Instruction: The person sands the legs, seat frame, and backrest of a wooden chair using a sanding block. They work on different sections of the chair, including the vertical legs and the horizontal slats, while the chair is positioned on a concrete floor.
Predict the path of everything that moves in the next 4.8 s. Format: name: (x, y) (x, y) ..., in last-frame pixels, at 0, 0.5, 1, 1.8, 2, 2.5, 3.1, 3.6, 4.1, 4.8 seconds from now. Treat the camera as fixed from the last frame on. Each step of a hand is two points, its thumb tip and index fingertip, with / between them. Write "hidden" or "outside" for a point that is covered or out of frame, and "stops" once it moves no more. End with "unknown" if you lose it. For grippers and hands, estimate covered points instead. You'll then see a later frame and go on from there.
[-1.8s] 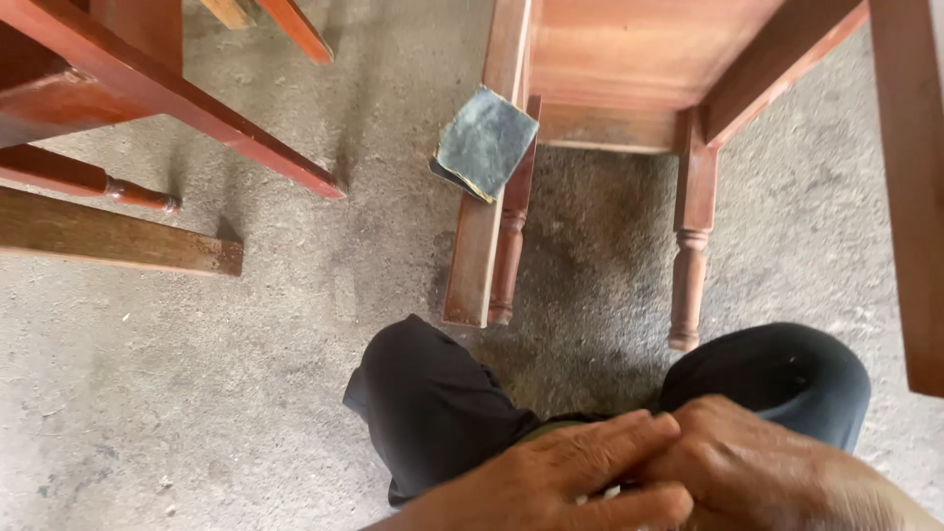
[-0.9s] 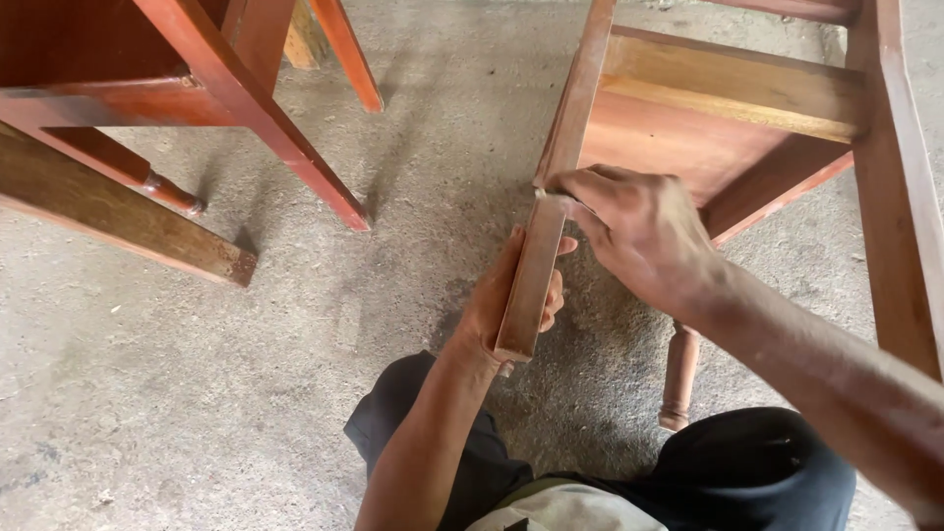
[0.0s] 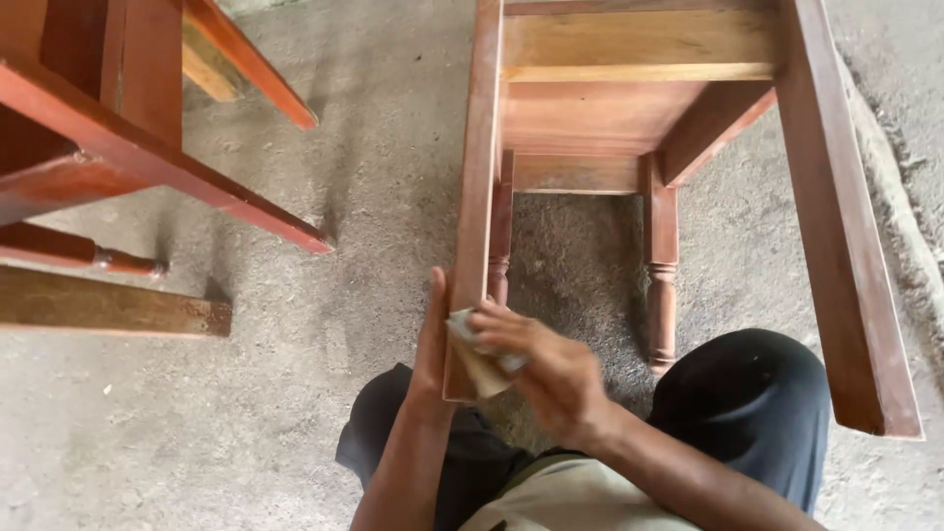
dark grey sanding block: (481, 351) (508, 249) (503, 201) (501, 106) (513, 275) (510, 305) (484, 345) (493, 202) (494, 215) (492, 254)
partly sanded wooden chair: (619, 111) (660, 111) (659, 100) (662, 85) (662, 71) (663, 76) (671, 74) (644, 78) (608, 82) (588, 80)
left hand: (438, 276)/(494, 286) (473, 297)/(466, 250) (477, 325)/(463, 280) (478, 338)/(453, 288) (476, 330)/(451, 282) (458, 316)/(453, 275) (453, 323)/(452, 275) (517, 383)/(449, 274) (502, 380)/(443, 282) (499, 375)/(438, 276)
right hand: (502, 346)/(478, 326) (498, 273)/(513, 220) (508, 208)/(495, 176) (503, 136)/(491, 109) (521, 289)/(514, 257) (533, 339)/(513, 310) (510, 354)/(492, 332) (503, 214)/(501, 204) (504, 228)/(489, 203) (489, 254)/(480, 233)

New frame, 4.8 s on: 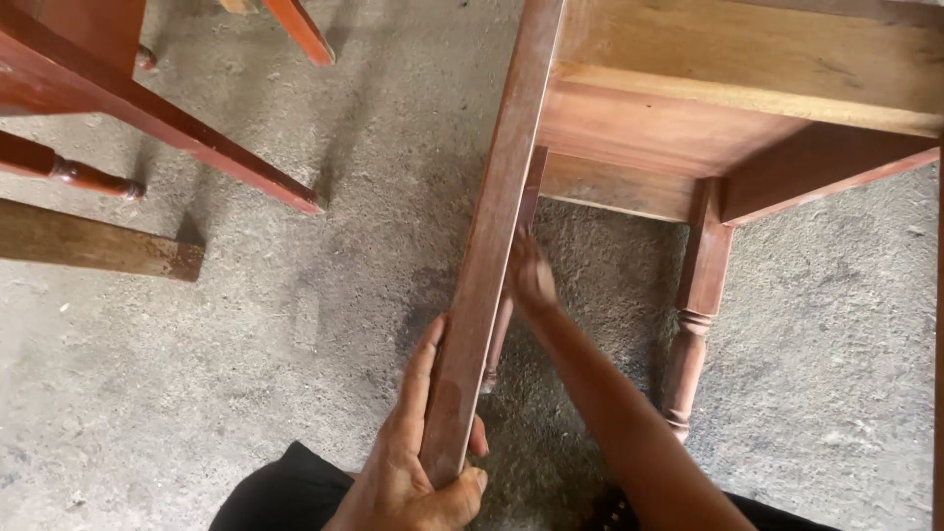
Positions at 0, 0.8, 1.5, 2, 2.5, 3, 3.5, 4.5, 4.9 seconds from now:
dark grey sanding block: (516, 254) (510, 270) hidden hidden hidden hidden hidden (558, 256) (729, 50)
partly sanded wooden chair: (701, 130) (693, 115) (688, 109) (710, 118) (712, 117) (705, 114) (701, 111) (739, 150) (737, 165)
left hand: (471, 470)/(433, 311) (462, 465)/(422, 316) (461, 461)/(423, 303) (481, 466)/(438, 309) (476, 466)/(439, 311) (466, 467)/(429, 320) (470, 466)/(432, 330) (481, 479)/(434, 312) (466, 484)/(411, 307)
right hand: (513, 254)/(508, 229) (498, 274)/(497, 248) (525, 195)/(499, 201) (531, 205)/(511, 205) (537, 209)/(517, 218) (518, 214)/(512, 215) (519, 229)/(509, 222) (576, 275)/(557, 250) (730, 54)/(703, 19)

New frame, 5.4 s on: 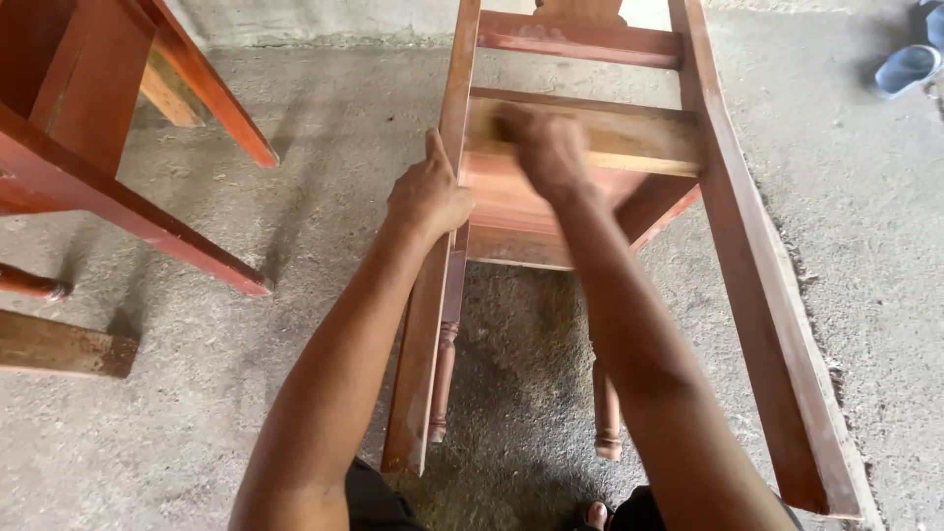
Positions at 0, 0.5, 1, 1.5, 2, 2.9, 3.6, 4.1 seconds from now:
dark grey sanding block: (510, 124) (472, 119) (471, 116) (502, 123) (470, 118) (513, 103) (469, 117) (473, 124)
left hand: (454, 198)/(422, 128) (450, 193)/(413, 136) (457, 188)/(415, 136) (455, 195)/(416, 142) (456, 190)/(413, 138) (452, 198)/(412, 150) (458, 212)/(419, 155) (461, 207)/(424, 153)
right hand: (528, 132)/(513, 125) (471, 130)/(475, 117) (473, 111)/(456, 95) (505, 128)/(492, 114) (477, 134)/(466, 115) (507, 95)/(505, 76) (463, 113)/(465, 104) (482, 129)/(475, 109)

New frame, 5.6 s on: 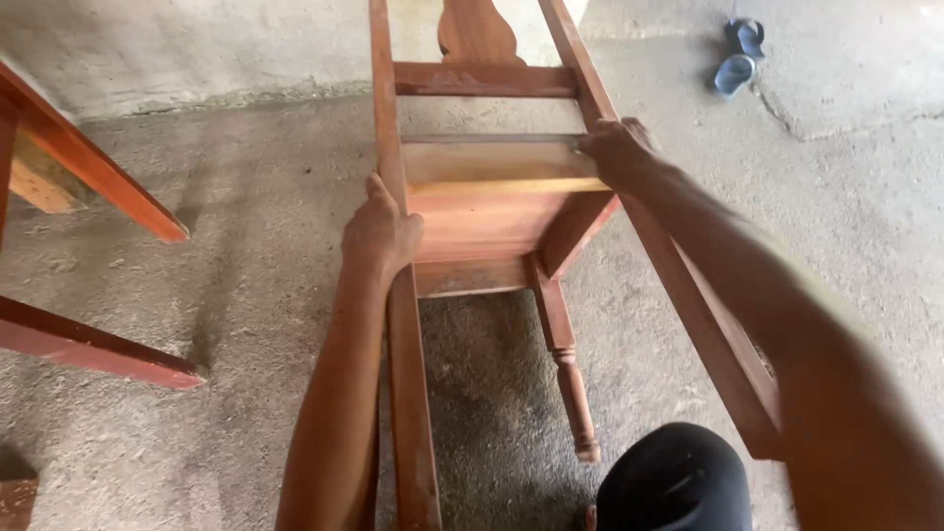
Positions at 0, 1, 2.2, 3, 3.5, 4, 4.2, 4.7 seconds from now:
dark grey sanding block: (593, 148) (601, 157) (414, 189) (560, 170) (554, 171) (508, 179) (528, 171) (544, 148)
partly sanded wooden chair: (501, 204) (503, 206) (491, 202) (470, 210) (477, 206) stops
left hand: (407, 222)/(363, 179) (412, 228)/(366, 176) (403, 260)/(349, 196) (394, 271)/(346, 201) stops
right hand: (602, 151)/(577, 142) (610, 184)/(595, 159) (423, 205)/(388, 198) (541, 177)/(533, 168) (529, 188)/(536, 173) (518, 198)/(494, 181) (527, 194)/(516, 159) (537, 159)/(540, 148)

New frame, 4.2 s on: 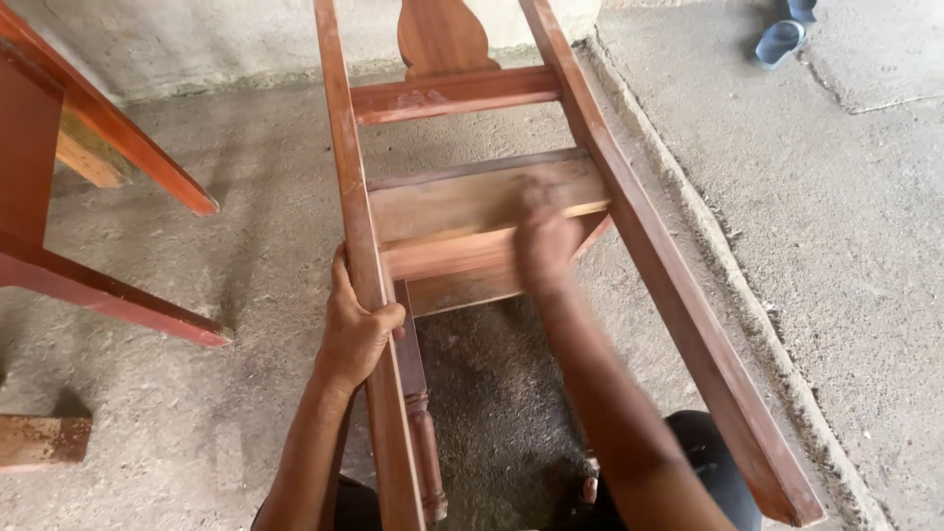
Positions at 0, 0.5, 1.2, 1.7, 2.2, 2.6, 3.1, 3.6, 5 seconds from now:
dark grey sanding block: (540, 193) (559, 164) (438, 189) (498, 179) (560, 171) (449, 191) (392, 198) (421, 191) (401, 226)
right hand: (538, 217)/(527, 180) (551, 176)/(554, 164) (447, 201)/(442, 187) (500, 178)/(499, 170) (543, 182)/(535, 163) (458, 192)/(441, 185) (391, 220)/(387, 203) (433, 215)/(426, 184) (419, 241)/(378, 219)

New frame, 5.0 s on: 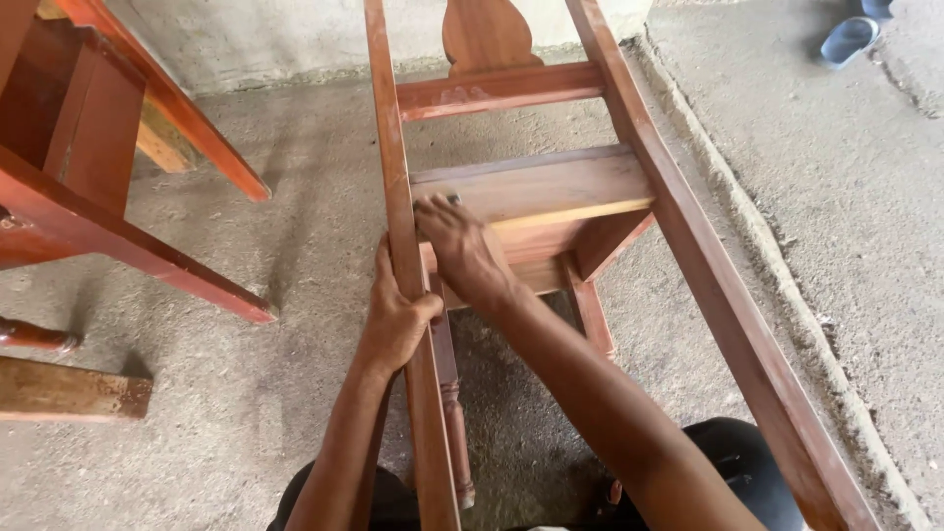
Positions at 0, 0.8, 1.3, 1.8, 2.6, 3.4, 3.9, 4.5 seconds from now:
dark grey sanding block: (438, 208) (382, 266) (373, 315) (388, 335) (609, 359) (815, 305) (485, 189) (644, 183)
partly sanded wooden chair: (524, 232) (519, 234) (500, 223) (507, 228) (497, 230) (542, 194) (537, 192) (540, 208)
left hand: (433, 297)/(393, 226) (388, 265)/(434, 269) (387, 254)/(436, 255) (384, 258)/(431, 261) (373, 266)/(422, 298) (471, 266)/(434, 264) (472, 276)/(427, 267) (471, 288)/(432, 284)
right hand: (456, 224)/(415, 202) (387, 262)/(369, 261) (417, 312)/(370, 306) (438, 348)/(388, 331) (659, 389)/(599, 390) (815, 323)/(794, 297) (500, 219)/(485, 174) (613, 151)/(599, 140)

